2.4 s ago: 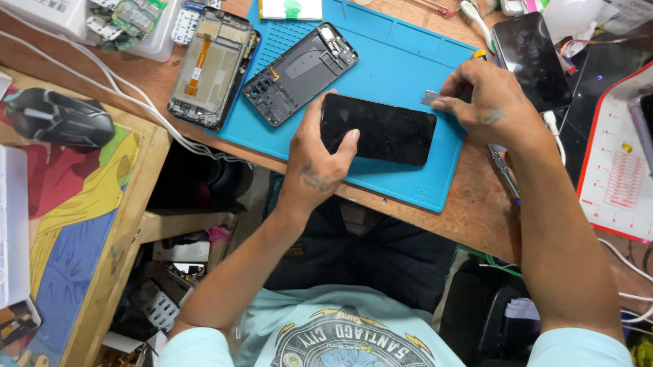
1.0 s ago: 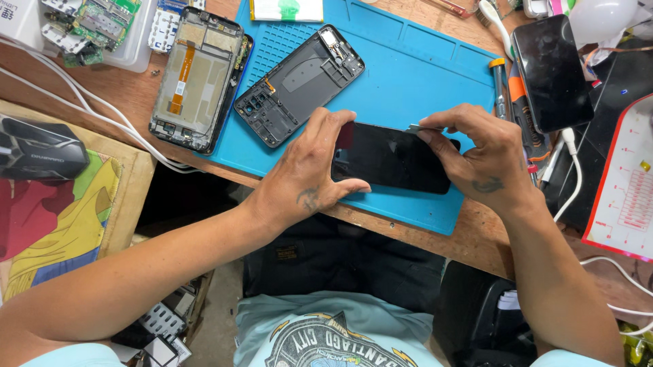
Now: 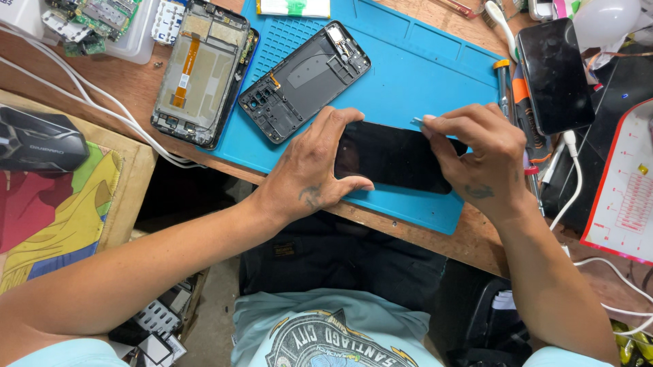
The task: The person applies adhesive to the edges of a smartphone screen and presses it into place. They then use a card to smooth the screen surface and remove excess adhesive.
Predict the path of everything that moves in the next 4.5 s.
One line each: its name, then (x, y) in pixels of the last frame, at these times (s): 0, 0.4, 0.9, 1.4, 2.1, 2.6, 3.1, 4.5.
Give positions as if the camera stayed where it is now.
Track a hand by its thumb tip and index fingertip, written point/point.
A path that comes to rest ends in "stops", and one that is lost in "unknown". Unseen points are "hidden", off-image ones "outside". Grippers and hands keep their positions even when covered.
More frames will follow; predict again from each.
thin metal razor blade: (420, 121) (407, 130) stops
right hand: (426, 129)/(430, 124) (417, 137)/(423, 131) (413, 135)/(421, 127) (415, 132)/(420, 129) (412, 132)/(416, 135) (425, 133)/(412, 124) (420, 132)/(420, 124) (423, 133)/(414, 128)

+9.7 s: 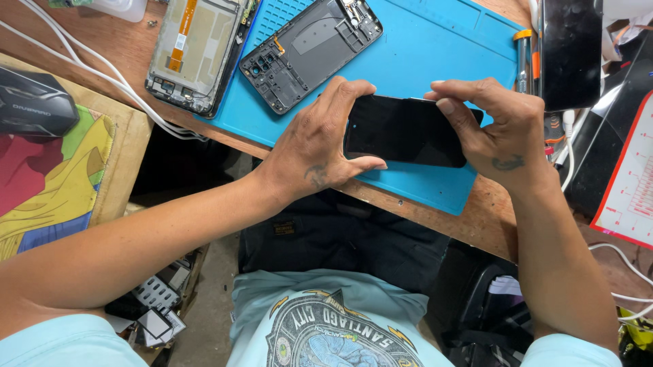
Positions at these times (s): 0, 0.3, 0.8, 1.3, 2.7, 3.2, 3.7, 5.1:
thin metal razor blade: (421, 99) (420, 99) (417, 101) (410, 98) (398, 105) stops
left hand: (382, 171)/(368, 90) (396, 168)/(370, 83) (374, 143)/(366, 89) (380, 149)/(366, 86) (380, 181)/(356, 106) (382, 183)/(357, 105) (376, 178)/(358, 105) (381, 178)/(356, 106)
right hand: (439, 97)/(437, 89) (435, 99)/(434, 91) (431, 101)/(435, 87) (423, 99)/(425, 95) (411, 108)/(417, 105) (420, 105)/(417, 105) (412, 104)/(418, 108) (410, 102)/(413, 103)

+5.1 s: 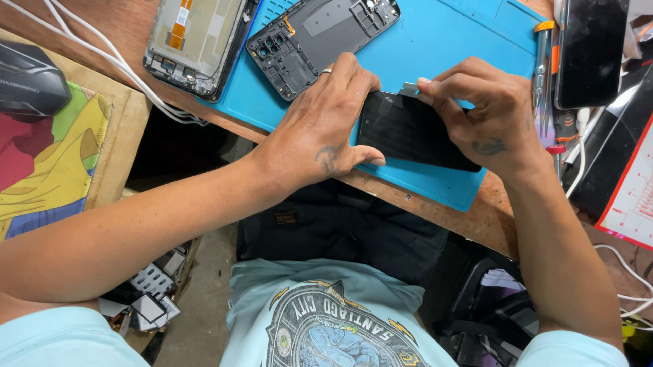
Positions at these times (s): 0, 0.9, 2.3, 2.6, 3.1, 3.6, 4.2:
thin metal razor blade: (410, 90) (411, 91) (429, 95) (436, 99) (428, 97) (430, 98) (442, 102)
left hand: (391, 171)/(370, 92) (382, 168)/(370, 95) (386, 162)/(392, 92) (383, 157)/(387, 90) (382, 156)/(387, 88) (382, 158)/(391, 89) (415, 128)/(382, 94)
right hand: (424, 91)/(428, 92) (420, 94)/(425, 94) (442, 107)/(439, 97) (449, 109)/(443, 100) (443, 101)/(434, 96) (443, 100)/(444, 101) (436, 104)/(447, 90)

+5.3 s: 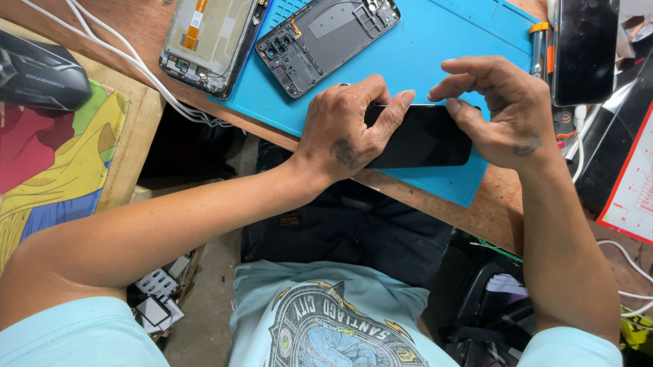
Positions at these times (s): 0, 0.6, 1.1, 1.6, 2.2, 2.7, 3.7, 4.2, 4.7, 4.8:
black smartphone with dark screen: (416, 136) (412, 140) (403, 139) (404, 136) (410, 138) (412, 138) (409, 137) stops
small plastic squeeze bottle with needle tip: hidden hidden hidden outside (477, 161) (478, 166) (499, 163) (518, 6) hidden hidden
right hand: (452, 102)/(448, 69) (472, 53)/(482, 30) outside outside (463, 177)/(487, 140) (459, 178)/(475, 134) (478, 176)/(497, 132) (503, 34)/(531, 14) outside outside

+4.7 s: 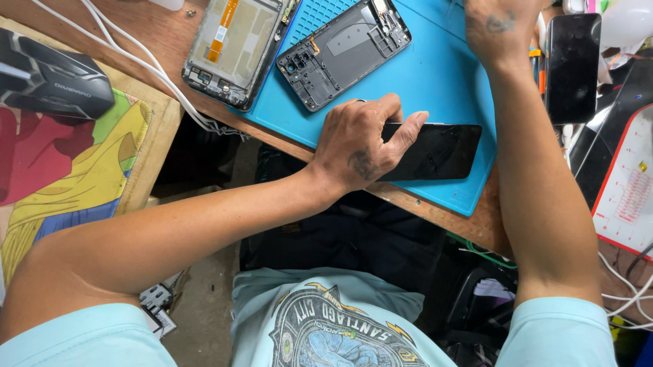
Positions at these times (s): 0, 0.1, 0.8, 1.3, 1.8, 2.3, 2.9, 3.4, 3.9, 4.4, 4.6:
black smartphone with dark screen: (423, 152) (423, 151) (419, 147) (416, 141) (417, 143) (415, 142) (414, 142) (415, 139) (415, 139) (423, 138) (427, 141)
thin metal razor blade: (433, 123) (433, 123) (423, 116) (417, 112) (419, 117) (421, 113) (418, 116) (418, 108) (419, 113) (426, 111) (431, 115)
left hand: (423, 119)/(388, 135) (423, 119)/(387, 135) (413, 116)/(386, 127) (384, 176)/(387, 105) (388, 179)/(386, 112) (391, 179)/(384, 114) (391, 175)/(386, 115) (384, 174)/(388, 111) (385, 172)/(391, 111) (387, 168)/(401, 108) (380, 163)/(402, 114)
right hand: outside outside (420, 122)/(426, 112) (428, 115)/(428, 108) (432, 119)/(435, 113) (435, 113)/(432, 111) (439, 122)/(427, 115) (449, 112)/(427, 106) (440, 114)/(429, 114) (445, 113)/(438, 111) (445, 116)/(446, 115)

